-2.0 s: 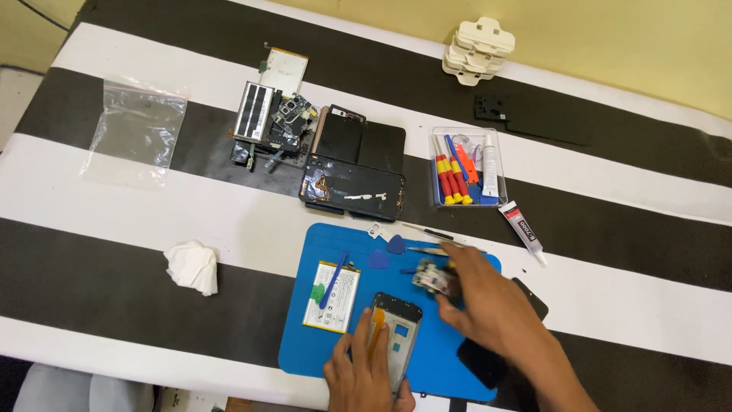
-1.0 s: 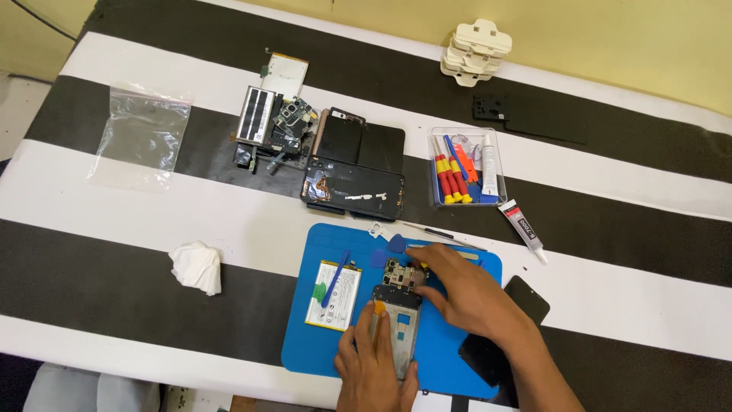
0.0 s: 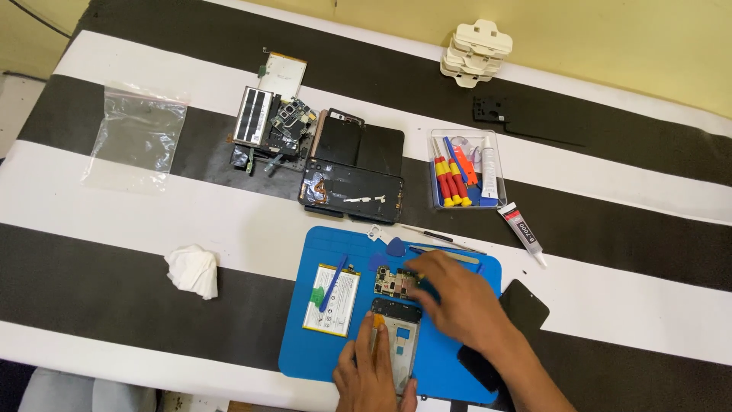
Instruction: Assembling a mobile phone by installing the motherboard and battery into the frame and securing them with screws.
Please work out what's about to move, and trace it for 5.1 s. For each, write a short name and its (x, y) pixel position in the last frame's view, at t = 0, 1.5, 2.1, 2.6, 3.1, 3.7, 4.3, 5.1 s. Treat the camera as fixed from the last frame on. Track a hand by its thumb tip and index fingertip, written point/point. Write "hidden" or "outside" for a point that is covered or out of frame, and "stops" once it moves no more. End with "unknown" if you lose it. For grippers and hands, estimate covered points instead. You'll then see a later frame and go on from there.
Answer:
phone motherboard: (396, 283) (402, 268) stops
red and yellow screwdriver: (420, 275) (471, 283) (455, 274) (457, 277) (453, 284) (450, 287) stops
phone frame with orange ribbon cable: (390, 350) (394, 334) stops
left hand: (419, 376)/(383, 327) (418, 357)/(400, 300) (417, 359)/(411, 298) stops
right hand: (410, 293)/(406, 264) (466, 285)/(479, 262) (443, 292)/(468, 261) (442, 292)/(474, 262) (436, 297)/(469, 265) (432, 299)/(459, 276) (464, 285)/(461, 275) (456, 296)/(457, 275)

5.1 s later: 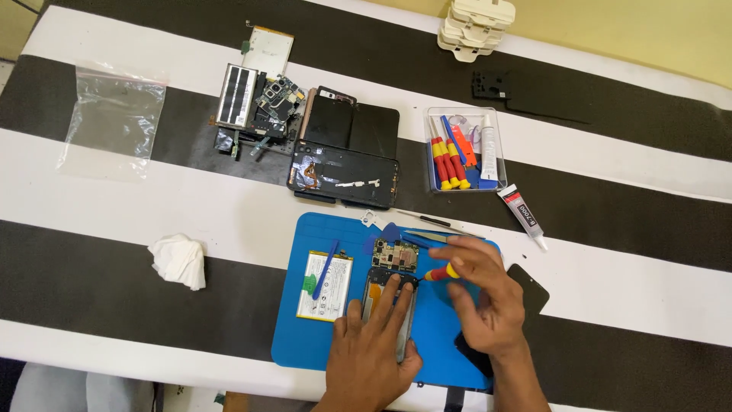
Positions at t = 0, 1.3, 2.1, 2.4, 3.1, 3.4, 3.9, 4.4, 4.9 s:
red and yellow screwdriver: (440, 274) (447, 276) (438, 278) (438, 276) (408, 240) (393, 238) (278, 205) (351, 230) (442, 256)
left hand: (412, 345)/(407, 286) (414, 341)/(408, 286) (440, 290)/(451, 266) (431, 285)/(447, 266) (420, 262)/(419, 246) (413, 263)/(410, 246) (301, 217)/(298, 200) (372, 263)/(363, 241) (403, 258)/(412, 244)
right hand: (450, 285)/(452, 263) (438, 281)/(460, 268) (440, 286)/(444, 271) (439, 289)/(444, 268) (420, 286)/(420, 280) (408, 286)/(406, 280) (379, 223)/(383, 222) (419, 247)/(420, 216) (435, 258)/(450, 226)

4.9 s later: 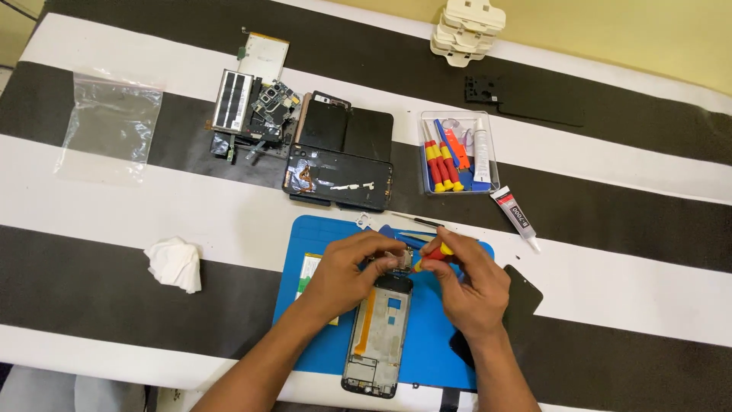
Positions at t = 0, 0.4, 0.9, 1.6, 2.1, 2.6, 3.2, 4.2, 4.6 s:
red and yellow screwdriver: (433, 256) (421, 252) (422, 252) (409, 267) (408, 274) (409, 271) (411, 266) stops
left hand: (396, 259)/(405, 245) (395, 262)/(408, 253) (394, 260)/(407, 253) (395, 270)/(416, 269) (412, 279)/(406, 275) (421, 301)/(416, 262) (423, 293)/(418, 259) (411, 262)/(421, 256) (421, 285)/(419, 269)
right hand: (427, 259)/(441, 227) (419, 254)/(429, 222) (419, 253)/(429, 223) (405, 264)/(401, 250) (403, 277)/(396, 265) (409, 274)/(403, 262) (413, 266)/(410, 253) stops

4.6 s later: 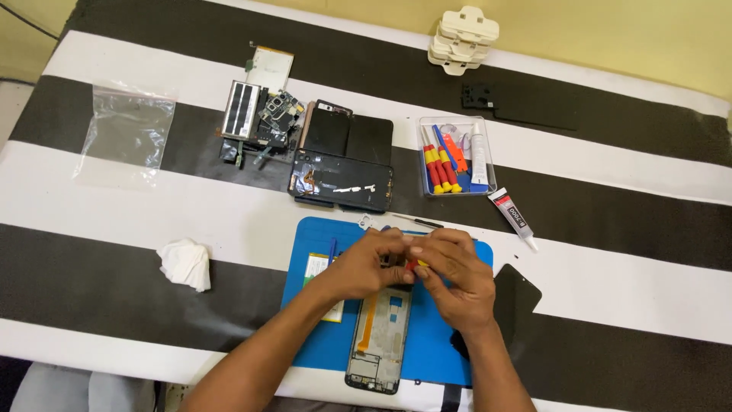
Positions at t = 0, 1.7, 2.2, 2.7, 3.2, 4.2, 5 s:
red and yellow screwdriver: (415, 263) (412, 264) (406, 257) (406, 265) (409, 258) (358, 213) (389, 241)
left hand: (421, 280)/(420, 266) (417, 297)/(411, 266) (409, 271)/(403, 262) (411, 287)/(413, 256) (413, 280)/(412, 259) (373, 227)/(369, 210) (403, 260)/(399, 245)
right hand: (414, 266)/(412, 247) (525, 400)/(526, 380) (403, 258)/(402, 242) (405, 266)/(403, 250) (412, 264)/(421, 228) (385, 260)/(382, 261) (385, 258)/(391, 217)

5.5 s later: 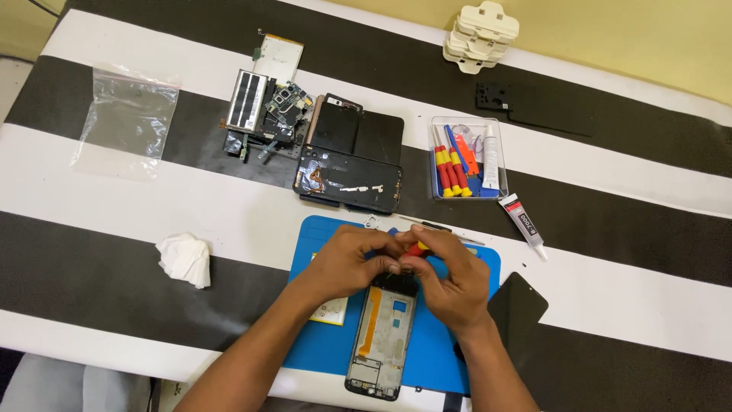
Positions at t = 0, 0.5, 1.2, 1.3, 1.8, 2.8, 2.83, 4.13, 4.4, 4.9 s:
red and yellow screwdriver: (415, 251) (402, 253) (394, 254) (392, 254) (393, 254) hidden hidden (385, 264) stops
left hand: (403, 263)/(406, 258) (394, 261)/(396, 262) (385, 258)/(388, 262) (384, 259)/(388, 263) (385, 258)/(388, 262) (387, 276)/(390, 265) (388, 277)/(391, 264) (389, 269)/(395, 269) (393, 269)/(401, 262) (392, 279)/(400, 242)
right hand: (406, 255)/(417, 226) (392, 255)/(397, 229) (383, 255)/(389, 233) (382, 256)/(386, 234) (384, 252)/(389, 232) (379, 267)/(369, 253) (378, 268)/(367, 254) (388, 266)/(379, 253) stops

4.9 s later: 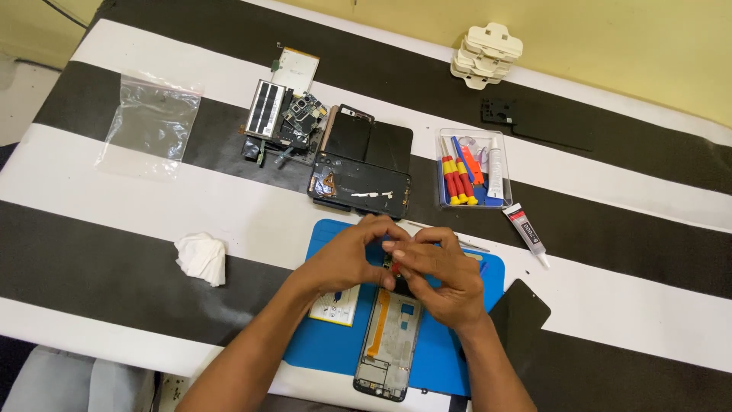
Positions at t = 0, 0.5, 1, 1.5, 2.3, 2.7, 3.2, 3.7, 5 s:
red and yellow screwdriver: (396, 268) (397, 267) (396, 266) (391, 255) (384, 247) (385, 248) (381, 245) stops
metal tweezers: hidden hidden hidden (434, 248) (405, 276) hidden hidden hidden (401, 279)
left hand: (402, 280)/(410, 245) (401, 281)/(413, 221) (400, 274)/(418, 235) (401, 283)/(404, 265) (398, 276)/(396, 262) (397, 274)/(398, 263) (396, 270)/(393, 262) stops
right hand: (400, 267)/(391, 253) (400, 266)/(392, 252) (396, 267)/(388, 252) (435, 255)/(432, 243) (411, 281)/(405, 270) (401, 287)/(395, 276) stops

